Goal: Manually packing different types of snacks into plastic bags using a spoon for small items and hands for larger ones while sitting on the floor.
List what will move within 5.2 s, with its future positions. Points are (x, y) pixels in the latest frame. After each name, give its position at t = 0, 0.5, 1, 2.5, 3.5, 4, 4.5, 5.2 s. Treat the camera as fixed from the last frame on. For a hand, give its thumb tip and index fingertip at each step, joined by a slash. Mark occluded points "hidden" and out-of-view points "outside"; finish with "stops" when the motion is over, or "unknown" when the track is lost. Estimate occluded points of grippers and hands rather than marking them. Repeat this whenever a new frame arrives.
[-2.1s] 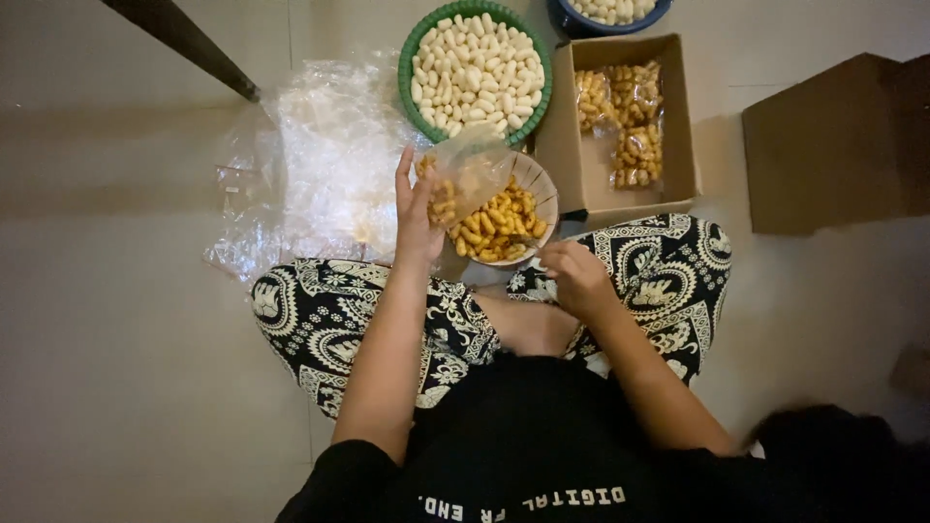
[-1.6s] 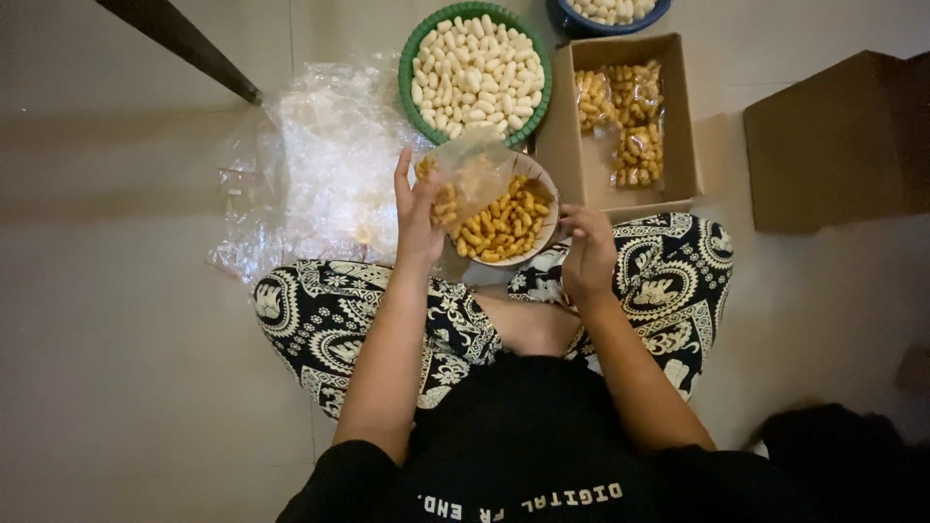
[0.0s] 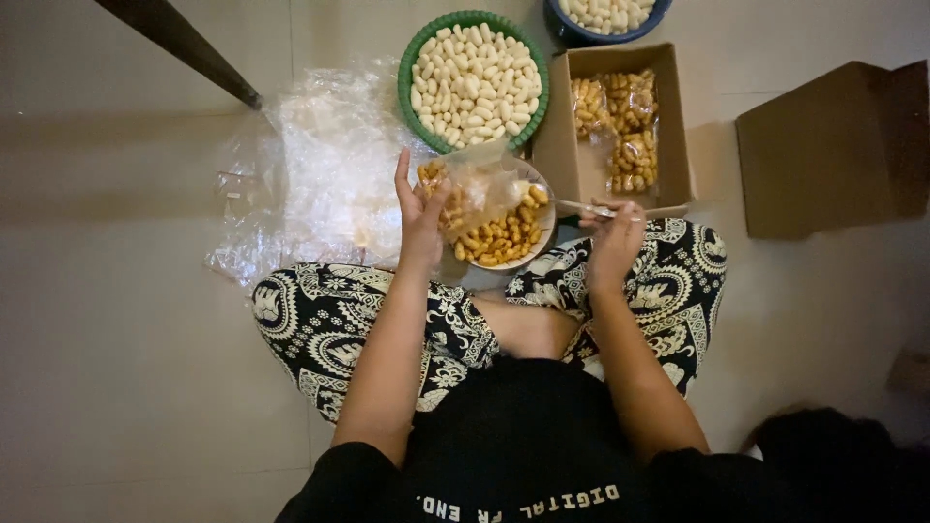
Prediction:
clear plastic bag of orange snacks: (468, 189) (497, 210) (494, 211) (485, 208) (489, 216) (484, 204) (446, 177) (460, 189)
metal spoon: (562, 202) (546, 209) (549, 207) (516, 205) (535, 222) (518, 210) (574, 189) (543, 201)
left hand: (449, 183)/(405, 153) (453, 180)/(453, 155) (458, 186)/(470, 169) (478, 199)/(467, 205) (470, 199)/(477, 203) (460, 184)/(479, 189) (428, 168)/(380, 157) (409, 168)/(415, 151)
right hand: (637, 203)/(616, 205) (604, 208)/(582, 216) (638, 224)/(604, 222) (578, 209)/(563, 220) (596, 205)/(575, 212) (556, 224)/(546, 226) (612, 190)/(601, 189) (595, 201)/(576, 202)

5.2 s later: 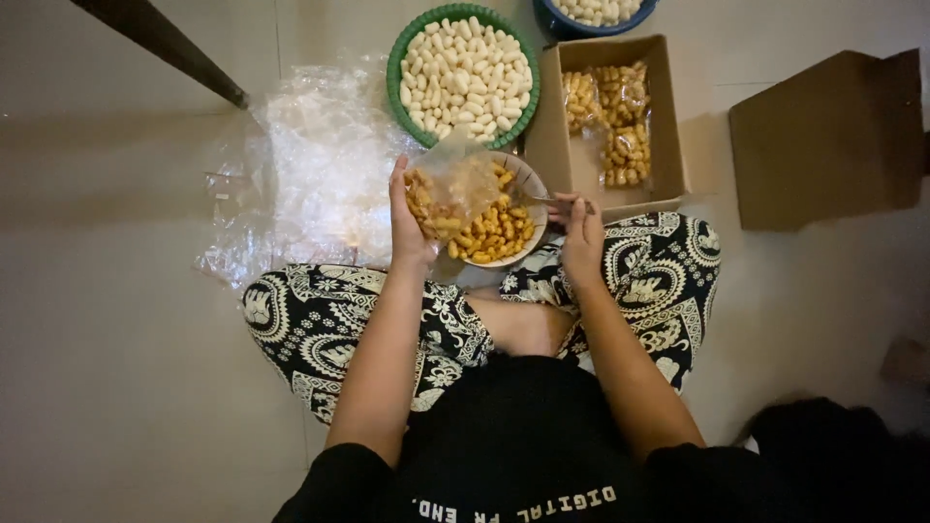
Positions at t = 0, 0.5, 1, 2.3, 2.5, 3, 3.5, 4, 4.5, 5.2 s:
clear plastic bag of orange snacks: (450, 189) (455, 194) (478, 208) (476, 223) (472, 209) (477, 212) (476, 215) (471, 218) (479, 222) (471, 221)
metal spoon: (535, 199) (541, 202) (598, 188) (525, 214) (517, 204) (505, 220) (528, 233) (497, 238) (522, 225) (526, 248)
left hand: (398, 169)/(404, 151) (406, 170)/(411, 150) (429, 177)/(446, 160) (451, 194)/(469, 184) (437, 183)/(454, 156) (444, 191)/(451, 186) (445, 186)/(457, 177) (428, 179)/(460, 177) (452, 193)/(463, 175) (446, 193)/(456, 181)
right hand: (586, 198)/(568, 199) (606, 199)/(586, 199) (692, 196)/(658, 193) (594, 239)/(564, 236) (599, 212)/(575, 218) (564, 221)/(547, 226) (563, 250)/(548, 235) (513, 263)/(508, 247) (592, 208)/(571, 222) (546, 251)/(541, 248)

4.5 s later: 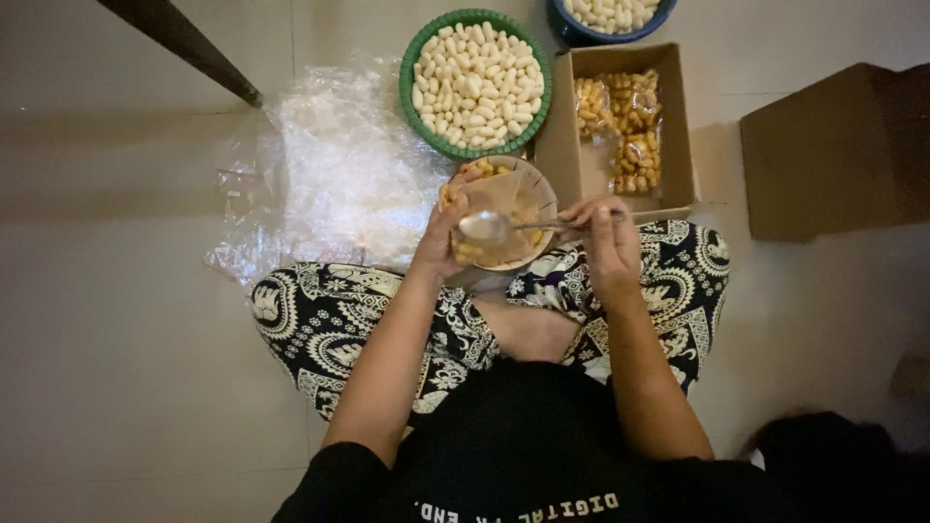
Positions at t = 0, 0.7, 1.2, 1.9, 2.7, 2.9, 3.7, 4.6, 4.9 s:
clear plastic bag of orange snacks: (487, 221) (479, 220) (481, 212) (458, 190) (467, 189) (470, 197) (483, 216) stops
metal spoon: (530, 225) (534, 247) (528, 230) (559, 194) (557, 199) (562, 199) (535, 211) (511, 228) (530, 222)
left hand: (461, 192)/(473, 174) (456, 191)/(465, 179) (446, 178)/(471, 172) (435, 177)/(390, 161) (423, 174)/(397, 157) (427, 175)/(407, 153) (442, 182)/(453, 165) (447, 184)/(457, 162) (456, 182)/(468, 162)
right hand: (601, 209)/(580, 222) (555, 251)/(549, 248) (602, 239)/(575, 241) (577, 210)/(564, 208) (614, 196)/(597, 195) (631, 198)/(610, 198) (574, 215)/(556, 215) (539, 235)/(534, 237) (591, 226)/(572, 220)

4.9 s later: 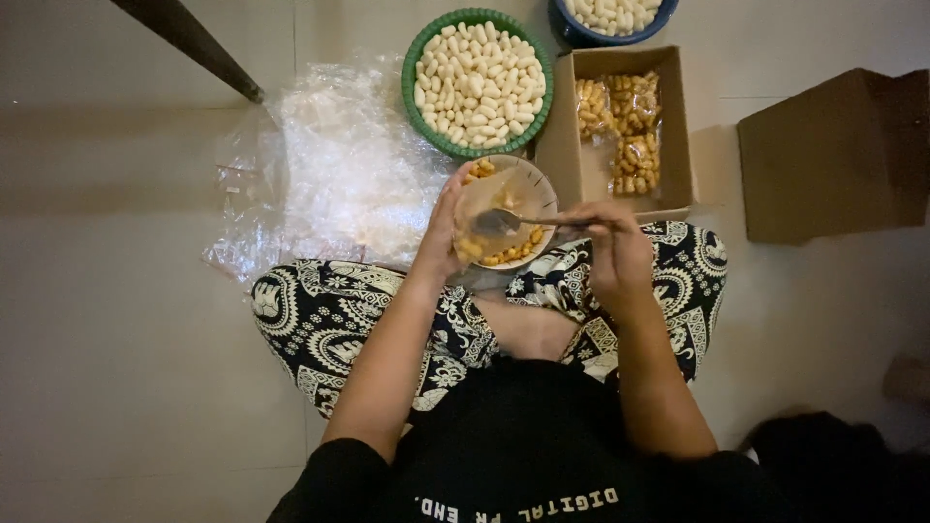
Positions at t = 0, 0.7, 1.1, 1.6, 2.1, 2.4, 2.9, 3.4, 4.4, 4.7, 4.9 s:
clear plastic bag of orange snacks: (491, 216) (496, 221) (491, 214) (490, 205) (490, 206) (462, 190) (432, 186) (438, 188) (461, 196) (473, 201) (474, 200)
metal spoon: (535, 221) (527, 226) (525, 221) (523, 218) (527, 215) (592, 180) (525, 217) (532, 233) (536, 225) (547, 215) (552, 211)
left hand: (460, 180)/(471, 162) (462, 189)/(477, 161) (460, 184)/(466, 163) (456, 179)/(458, 159) (459, 180)/(453, 160) (428, 166)/(415, 152) (396, 173)/(394, 156) (399, 168)/(401, 151) (426, 171)/(416, 151) (440, 176)/(420, 154) (444, 177)/(419, 154)
right hand: (595, 225)/(576, 219) (546, 231)/(545, 235) (546, 225)/(541, 230) (555, 226)/(541, 227) (566, 219)/(559, 225) (692, 195)/(656, 199) (544, 236)/(524, 230) (556, 237)/(539, 235) (560, 237)/(542, 234) (560, 230)/(552, 218) (576, 219)/(563, 215)

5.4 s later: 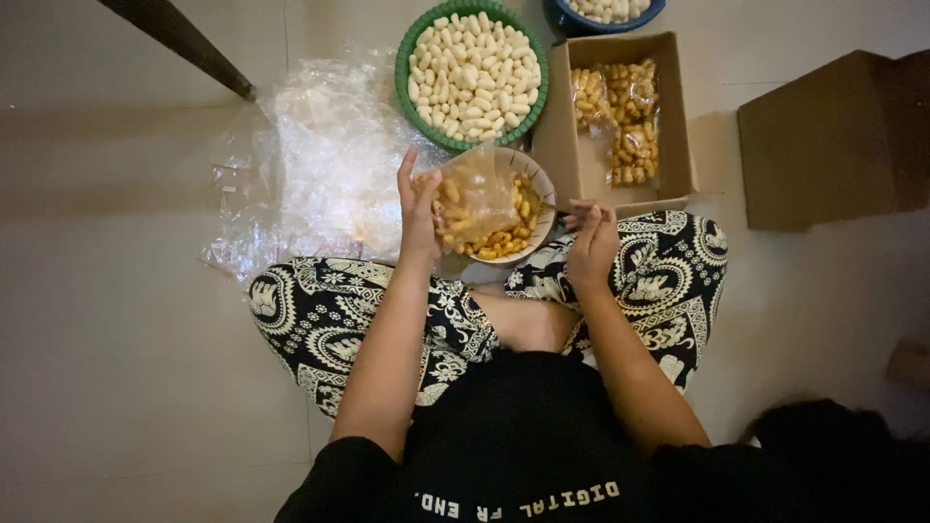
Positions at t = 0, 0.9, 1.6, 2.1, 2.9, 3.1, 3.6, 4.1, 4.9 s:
clear plastic bag of orange snacks: (468, 195) (467, 193) (482, 204) (484, 203) (495, 235) (495, 234) (501, 231) (495, 231) (509, 217)
metal spoon: (557, 209) (567, 201) (533, 205) (521, 222) (531, 213) (527, 209) (530, 219) (547, 206) (551, 211)
left hand: (441, 171)/(417, 146) (432, 171)/(409, 149) (450, 173)/(454, 154) (446, 174)/(456, 151) (485, 195)/(495, 163) (481, 195)/(491, 159) (488, 194)/(483, 160) (469, 186)/(489, 163) (483, 194)/(497, 194)
right hand: (600, 207)/(579, 207) (636, 202)/(615, 200) (565, 218)/(547, 220) (550, 229)/(541, 230) (595, 195)/(576, 193) (586, 188)/(572, 191) (578, 192)/(564, 197) (621, 188)/(601, 192) (625, 193)/(605, 197)

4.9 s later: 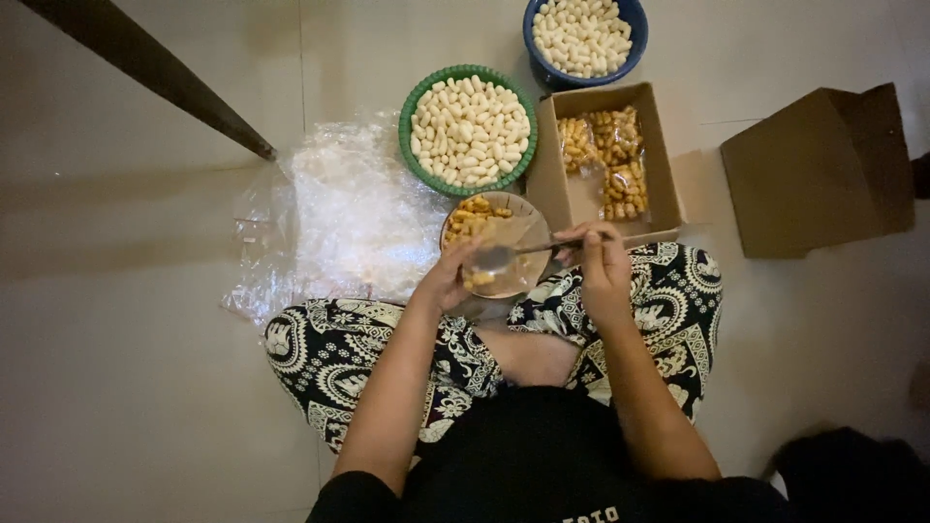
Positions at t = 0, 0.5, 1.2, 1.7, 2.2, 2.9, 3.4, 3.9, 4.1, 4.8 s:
clear plastic bag of orange snacks: (501, 256) (499, 258) (455, 253) (461, 246) (461, 236) (453, 236) (464, 244) (460, 244) (467, 252) (452, 253)
metal spoon: (535, 248) (582, 235) (545, 228) (546, 233) (545, 233) (568, 232) (517, 243) (505, 244) (487, 258) (456, 281)
left hand: (476, 236)/(489, 235) (477, 234)/(482, 242) (429, 241)/(433, 246) (426, 232)/(435, 234) (424, 224)/(434, 227) (416, 227)/(424, 224) (429, 225)/(444, 221) (419, 227)/(443, 221) (429, 233)/(455, 230) (422, 223)/(455, 228)
right hand: (601, 228)/(583, 233) (648, 222)/(626, 231) (562, 244)/(551, 237) (569, 236)/(554, 242) (593, 226)/(573, 233) (635, 231)/(614, 236) (574, 251)/(554, 258) (567, 256)/(545, 263) (537, 260)/(521, 272) (465, 315)/(466, 303)

